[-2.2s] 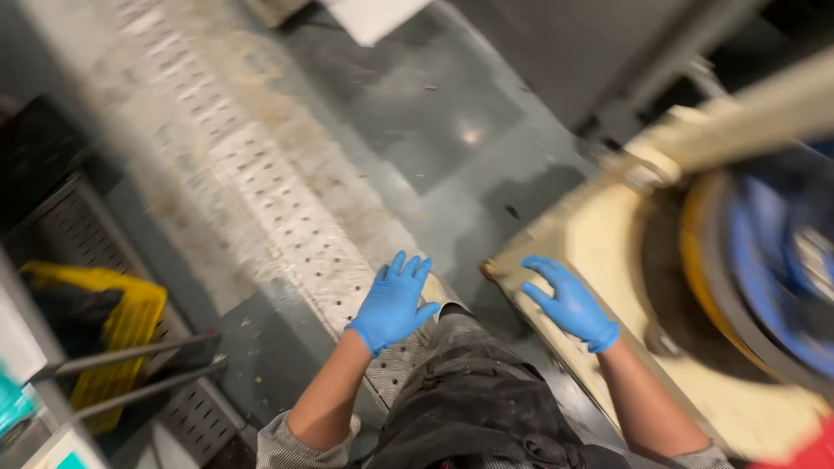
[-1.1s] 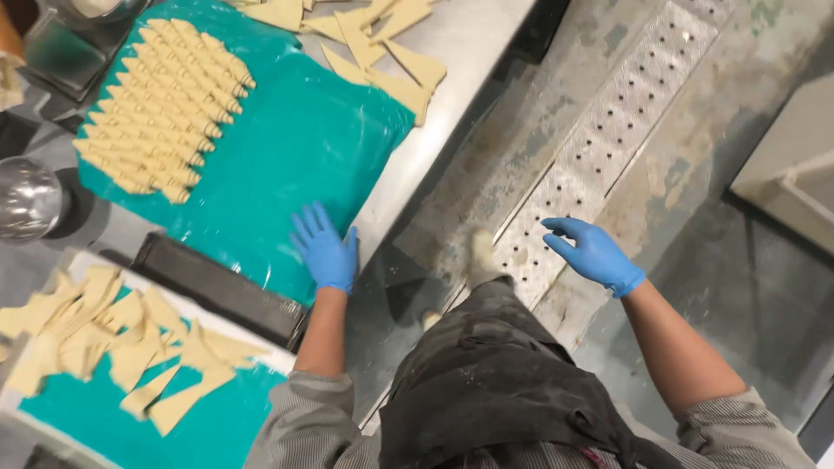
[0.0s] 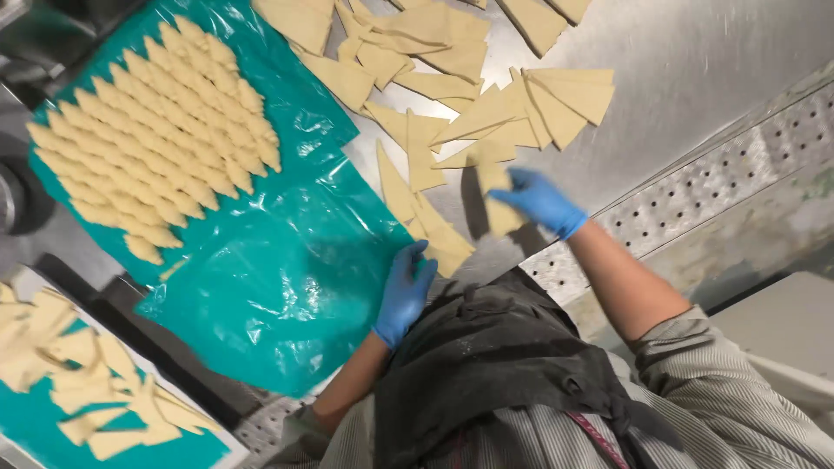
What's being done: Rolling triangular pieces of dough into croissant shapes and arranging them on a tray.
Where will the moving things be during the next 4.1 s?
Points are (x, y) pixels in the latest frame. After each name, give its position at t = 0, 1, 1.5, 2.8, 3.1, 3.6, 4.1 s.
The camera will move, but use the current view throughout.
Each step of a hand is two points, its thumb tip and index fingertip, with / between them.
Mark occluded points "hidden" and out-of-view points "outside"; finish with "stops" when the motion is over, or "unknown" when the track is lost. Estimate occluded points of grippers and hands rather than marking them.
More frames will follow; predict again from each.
teal plastic sheet: (280, 274) (298, 284) (314, 277) (302, 250) (297, 259) (279, 269) (279, 269)
dough triangle: (498, 195) (476, 222) (491, 239) (571, 57) stops
small stack of dough triangles: (442, 240) (448, 241) (467, 235) (553, 25) stops
croissant dough piece: hidden hidden hidden hidden (441, 233) (437, 244) (462, 223)
left hand: (433, 266)/(424, 244) (442, 248)/(436, 242) (447, 253)/(430, 249) (226, 341)/(216, 328) (198, 312)/(199, 313) (183, 326)/(146, 337) (449, 254)/(450, 249)
right hand: (492, 194)/(494, 188) (444, 217)/(457, 211) (459, 235)/(452, 232) (387, 168)/(385, 156) (374, 166)/(383, 161) (428, 222)/(432, 211) (468, 224)/(477, 217)

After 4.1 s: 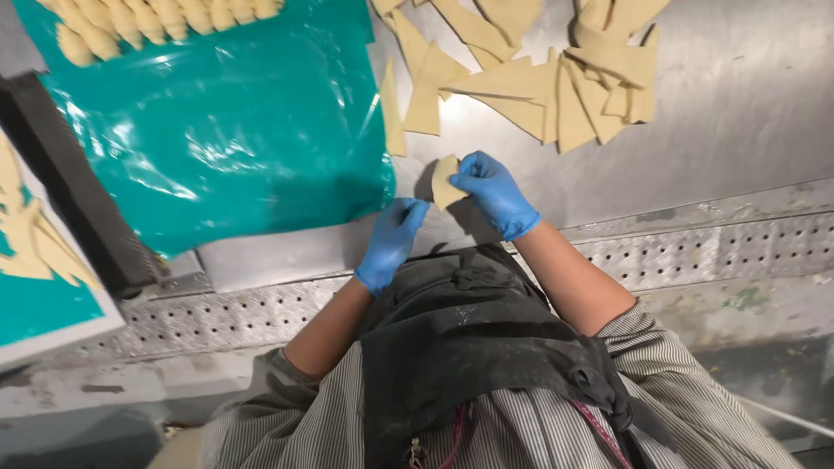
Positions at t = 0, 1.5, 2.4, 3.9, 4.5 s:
teal plastic sheet: (228, 137) (228, 137) (225, 138) (240, 152) (240, 152)
croissant dough piece: (446, 182) (501, 188) (468, 161) (491, 173) (495, 182)
left hand: (421, 205)/(423, 203) (277, 185)/(255, 178) (109, 180)/(79, 174) (163, 104)/(101, 78) (478, 209)/(469, 172)
right hand: (451, 184)/(463, 181) (503, 185)/(502, 175) (357, 114)/(379, 107) (492, 180)/(496, 157) (501, 187)/(508, 177)

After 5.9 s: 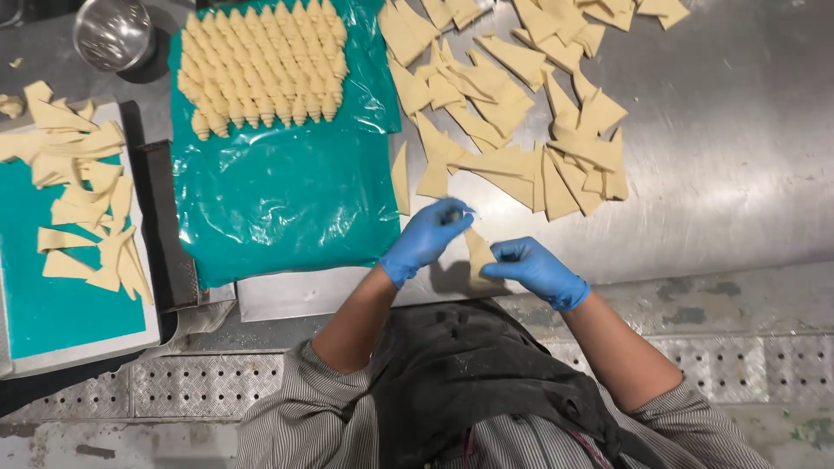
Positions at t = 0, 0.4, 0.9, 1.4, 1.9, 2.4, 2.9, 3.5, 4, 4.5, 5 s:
croissant dough piece: (481, 258) (487, 257) (488, 257) (474, 231) (474, 232) (472, 234) (469, 225) (472, 223) (465, 238) (479, 259) (475, 266)
left hand: (471, 220)/(466, 215) (471, 251)/(480, 242) (440, 262)/(436, 251) (490, 294)/(493, 256) (473, 278)/(470, 249) (466, 273)/(466, 264) (471, 274)/(469, 244) (447, 266)/(434, 234) (448, 242)/(449, 224) (440, 268)/(450, 251) (434, 273)/(440, 258)
right hand: (488, 274)/(503, 276) (491, 246)/(488, 238) (487, 242)/(478, 241) (467, 219)/(463, 220) (480, 233)/(478, 222) (484, 270)/(480, 258) (476, 277)/(476, 244) (468, 274)/(461, 244) (468, 236)/(457, 224) (482, 257)/(469, 239) (483, 269)/(468, 250)

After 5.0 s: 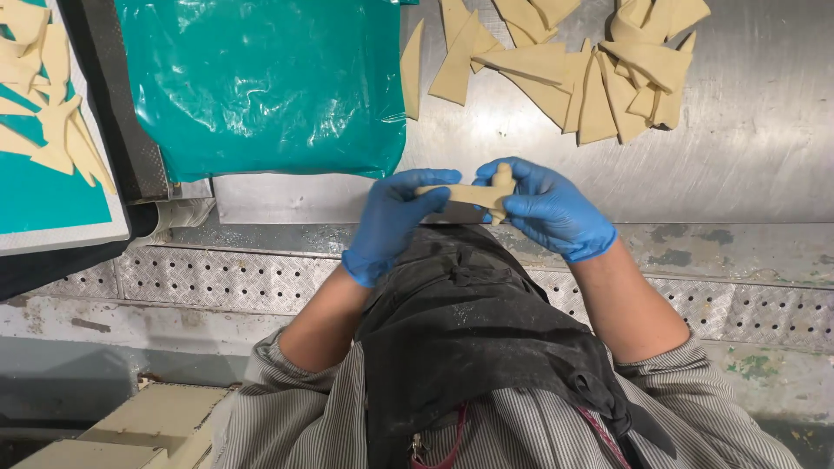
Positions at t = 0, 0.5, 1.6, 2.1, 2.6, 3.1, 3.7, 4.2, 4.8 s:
croissant dough piece: (495, 194) (474, 180) outside outside outside stops
croissant dough piece: (455, 72) (455, 72) (455, 72) (455, 72) (455, 72) (468, 53) (486, 172) (475, 136) (470, 163)
dough triangle: (532, 63) (532, 63) (532, 63) (532, 63) (522, 61) (571, 52) stops
left hand: (446, 197)/(455, 180) (421, 187)/(431, 171) (319, 32)/outside (326, 44)/outside (389, 103)/(384, 74) (466, 77)/(452, 71) (446, 183)/(428, 163) (491, 228)/(498, 180) (463, 208)/(459, 198)
right hand: (506, 199)/(490, 173) (477, 186)/(464, 157) outside outside (497, 63)/(504, 30) (588, 16)/outside (486, 153)/(478, 150) (467, 85)/(468, 93) (476, 208)/(474, 189)

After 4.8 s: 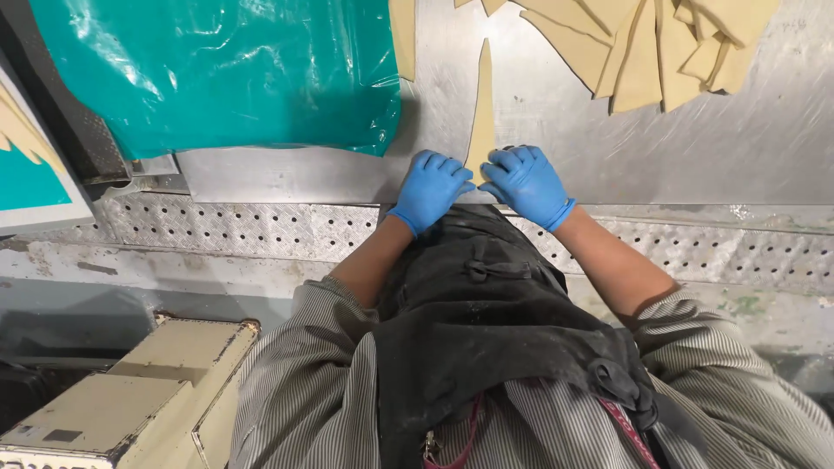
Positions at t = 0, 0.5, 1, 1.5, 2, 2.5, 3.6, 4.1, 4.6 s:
croissant dough piece: (482, 137) (483, 126) (482, 127) (475, 130) (521, 162) (521, 188) (379, 142) outside outside
left hand: (470, 189)/(467, 177) (476, 193)/(479, 151) (474, 174)/(462, 127) (455, 168)/(432, 125) (465, 166)/(476, 151) (461, 187)/(475, 164) (343, 140)/(357, 122) outside outside
right hand: (487, 193)/(485, 171) (479, 201)/(483, 161) (482, 190)/(475, 151) (472, 156)/(468, 125) (541, 155)/(512, 116) (534, 199)/(508, 153) (393, 147)/(377, 107) outside outside

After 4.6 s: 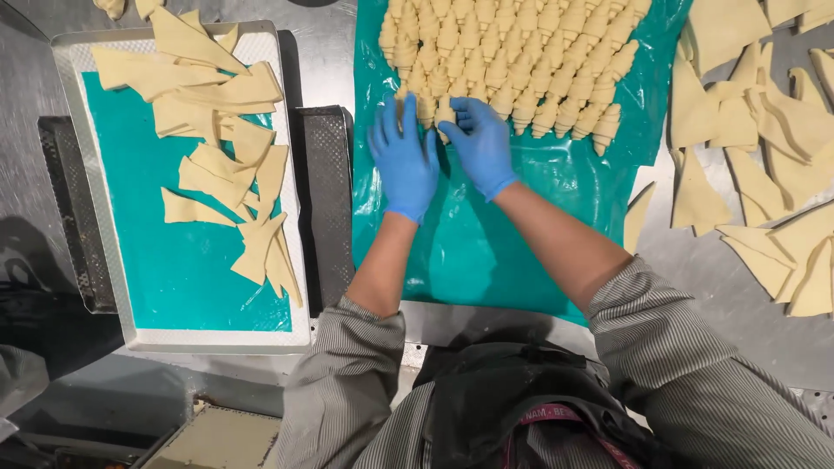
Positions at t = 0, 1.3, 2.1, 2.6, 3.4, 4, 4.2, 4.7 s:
dough triangle: (637, 219) (638, 218) (756, 328) (738, 361) (756, 372) (779, 361) (771, 349) outside
left hand: (433, 134)/(410, 94) (639, 240)/(622, 224) (748, 372)/(742, 341) (745, 369)/(733, 362) (777, 392)/(756, 380) (733, 357)/(735, 353) (728, 335)/(735, 335) (703, 289)/(711, 314)
right hand: (442, 127)/(454, 104) (717, 330)/(715, 320) (780, 339)/(776, 319) (759, 375)/(746, 353) (772, 378)/(751, 360) (825, 374)/(795, 357) (800, 358)/(793, 339) (807, 378)/(814, 367)

